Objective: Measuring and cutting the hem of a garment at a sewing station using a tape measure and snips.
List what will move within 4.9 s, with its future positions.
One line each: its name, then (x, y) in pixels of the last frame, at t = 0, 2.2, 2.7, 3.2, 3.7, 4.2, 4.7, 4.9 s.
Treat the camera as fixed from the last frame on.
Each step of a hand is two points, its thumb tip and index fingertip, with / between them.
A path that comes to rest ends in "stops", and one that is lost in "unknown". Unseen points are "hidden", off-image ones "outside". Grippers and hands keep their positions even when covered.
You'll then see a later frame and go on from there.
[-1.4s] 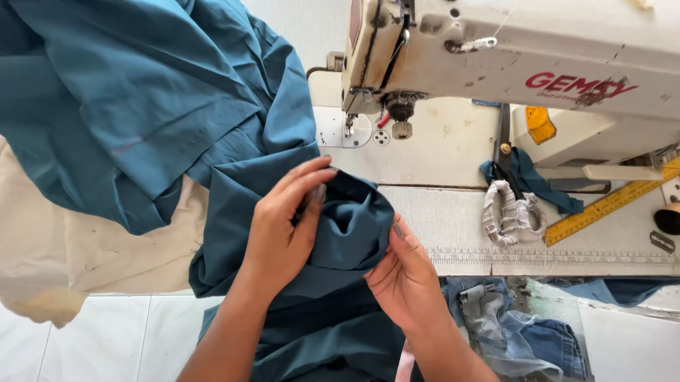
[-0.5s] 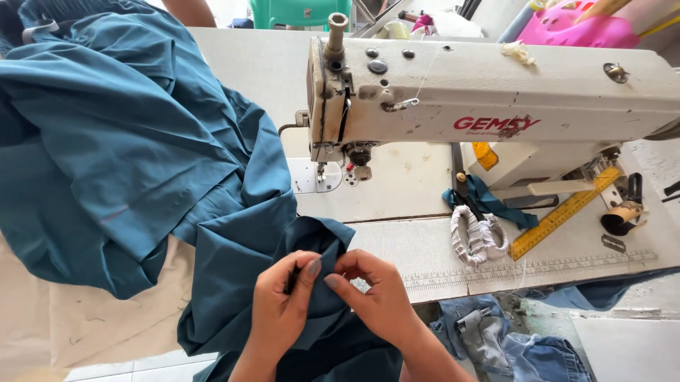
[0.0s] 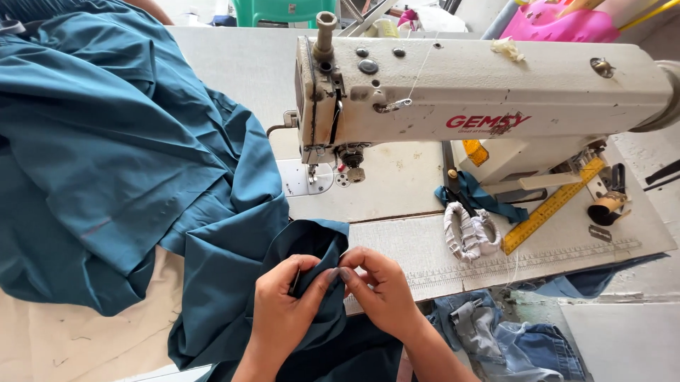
black thread snips: (295, 282) (330, 253) (325, 261) (316, 268) (295, 262) (334, 290) (327, 280) (328, 281)
left hand: (332, 270)/(323, 273) (334, 254)/(337, 248) (329, 262)/(329, 251) (332, 255)/(330, 254) (320, 241)/(320, 242) (337, 292)/(331, 264) (333, 279)/(325, 264) (334, 278)/(325, 264)

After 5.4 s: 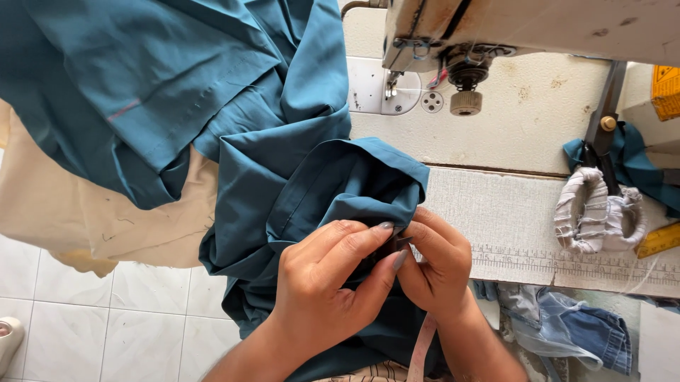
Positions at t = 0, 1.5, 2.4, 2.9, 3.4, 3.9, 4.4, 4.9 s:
teal trousers: (242, 124) (218, 127) (244, 132) (244, 138) (254, 147) (248, 153) stops
black thread snips: (387, 250) (370, 248) (337, 197) (309, 177) (350, 220) (363, 276) (351, 276) (334, 284)
left hand: (394, 248)/(387, 233) (383, 236)/(379, 231) (360, 187)/(351, 142) (338, 174)/(348, 166) (337, 214)/(338, 208) (366, 288)/(360, 283) (358, 285)/(346, 279) (353, 288)/(325, 266)
right hand: (400, 239)/(388, 236) (393, 233)/(392, 237) (422, 233)/(441, 219) (447, 259)/(449, 223) (425, 242)/(412, 243) (405, 272)/(400, 257) (381, 285)/(374, 273) (387, 290)/(374, 277)

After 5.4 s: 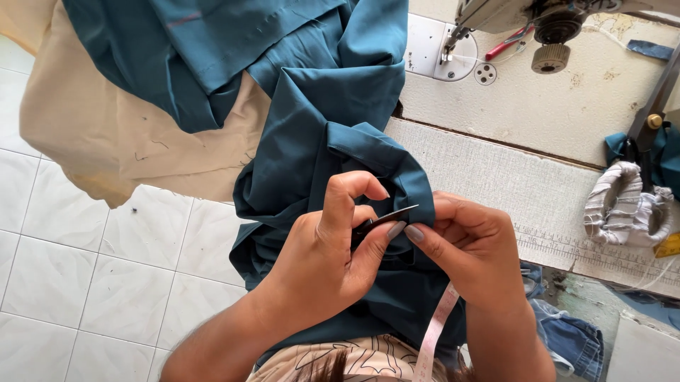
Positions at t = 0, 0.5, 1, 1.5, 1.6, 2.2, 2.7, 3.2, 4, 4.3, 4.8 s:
teal trousers: (300, 85) (299, 85) (297, 81) (296, 71) (296, 72) (297, 75) (298, 74) (296, 76) (297, 71) (300, 67) (300, 62)
black thread snips: (377, 223) (381, 222) (371, 218) (373, 223) (372, 223) (374, 218) (378, 218) (372, 218) (378, 216) (365, 215) (363, 201)
left hand: (391, 230)/(375, 196) (393, 230)/(374, 195) (387, 227)/(366, 194) (382, 232)/(369, 196) (384, 231)/(371, 194) (387, 228)/(365, 196) (388, 229)/(377, 186) (387, 227)/(365, 190) (390, 227)/(377, 182) (380, 219)/(365, 179) (398, 211)/(368, 161)
right hand: (409, 233)/(407, 219) (409, 242)/(399, 228) (414, 244)/(403, 221) (405, 229)/(400, 216) (402, 230)/(399, 217) (404, 237)/(392, 222) (402, 233)/(400, 216) (407, 239)/(397, 223) (400, 237)/(397, 225) (407, 236)/(394, 217) (414, 222)/(411, 179)

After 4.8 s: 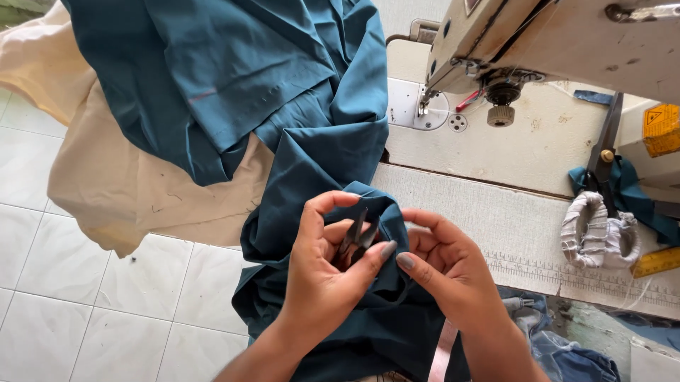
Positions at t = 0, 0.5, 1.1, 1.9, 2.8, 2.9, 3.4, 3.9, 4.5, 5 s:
black thread snips: (356, 240) (368, 241) (333, 226) (357, 134) (371, 250) (370, 252) (372, 250) (373, 244) stops
left hand: (387, 248)/(358, 206) (396, 251)/(383, 208) (360, 230)/(338, 201) (387, 146)/(368, 135) (378, 262)/(377, 256) (375, 263)/(375, 254) (387, 256)/(381, 244) (386, 253)/(367, 229) stops
right hand: (404, 257)/(398, 219) (416, 246)/(415, 247) (460, 226)/(453, 224) (445, 237)/(432, 215) (427, 236)/(406, 236) (425, 238)/(407, 237) (405, 258)/(400, 245) (406, 257)/(397, 246) (403, 257)/(401, 249) (401, 264)/(398, 253)

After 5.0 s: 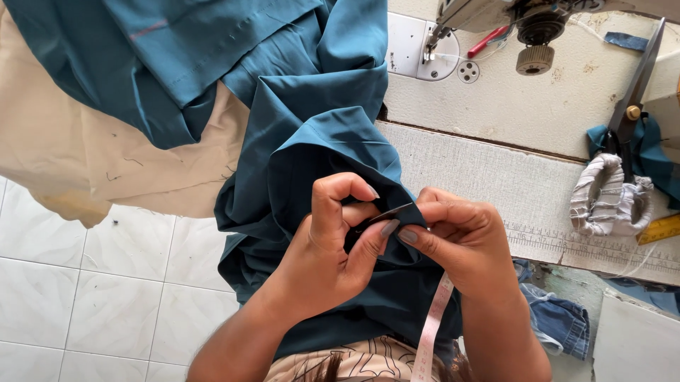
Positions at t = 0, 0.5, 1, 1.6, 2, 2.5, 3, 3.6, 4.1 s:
teal trousers: (279, 87) (279, 89) (277, 91) (278, 93) (277, 94) (281, 92) (279, 73) (286, 66) (290, 61)
black thread snips: (377, 220) (370, 221) (371, 227) (376, 231) (371, 227) (328, 151) (338, 149) (375, 195) (392, 194)
left hand: (386, 229)/(366, 202) (383, 231)/(358, 203) (381, 239)/(369, 204) (381, 243)/(364, 202) (374, 239)/(362, 197) (360, 149)/(338, 163) (372, 133)/(386, 115) (415, 185)/(405, 197) (406, 192)/(399, 196)
right hand: (402, 235)/(400, 223) (408, 240)/(401, 226) (407, 229)/(405, 217) (408, 246)/(399, 226) (412, 243)/(402, 224) (431, 217)/(426, 214) (447, 191)/(438, 185) (430, 206)/(440, 201) (432, 204)/(437, 211)

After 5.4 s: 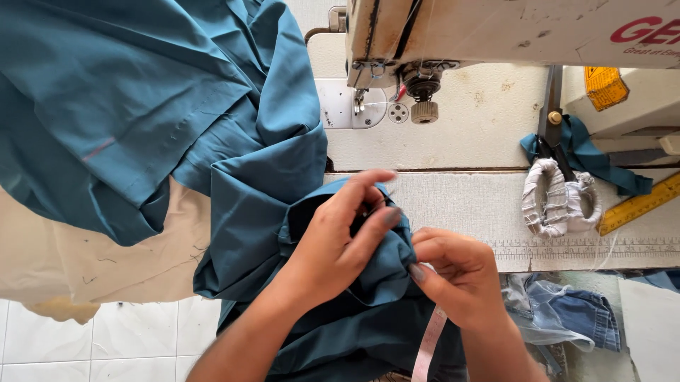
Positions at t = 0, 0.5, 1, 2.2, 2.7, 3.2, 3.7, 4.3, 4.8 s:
teal trousers: (231, 154) (227, 156) (224, 158) (222, 158) (222, 156) (221, 158) stops
black thread snips: (369, 210) (359, 272) (350, 276) (313, 245) (322, 238) (346, 267) (337, 275) (330, 281) (323, 272)
left hand: (387, 212)/(393, 186) (362, 286)/(353, 262) (358, 279)/(349, 261) (338, 229)/(332, 244) (339, 229)/(335, 232) (347, 275)/(342, 253) (343, 276)/(336, 255) (347, 264)/(342, 263) (349, 257)/(341, 254)
right hand: (409, 268)/(402, 268) (378, 252)/(372, 252) (376, 259)/(368, 260) (365, 256)/(358, 257) (360, 248)/(360, 254) (362, 250)/(362, 248) (364, 259)/(360, 252) (361, 260)/(357, 260) (356, 258)/(350, 262)

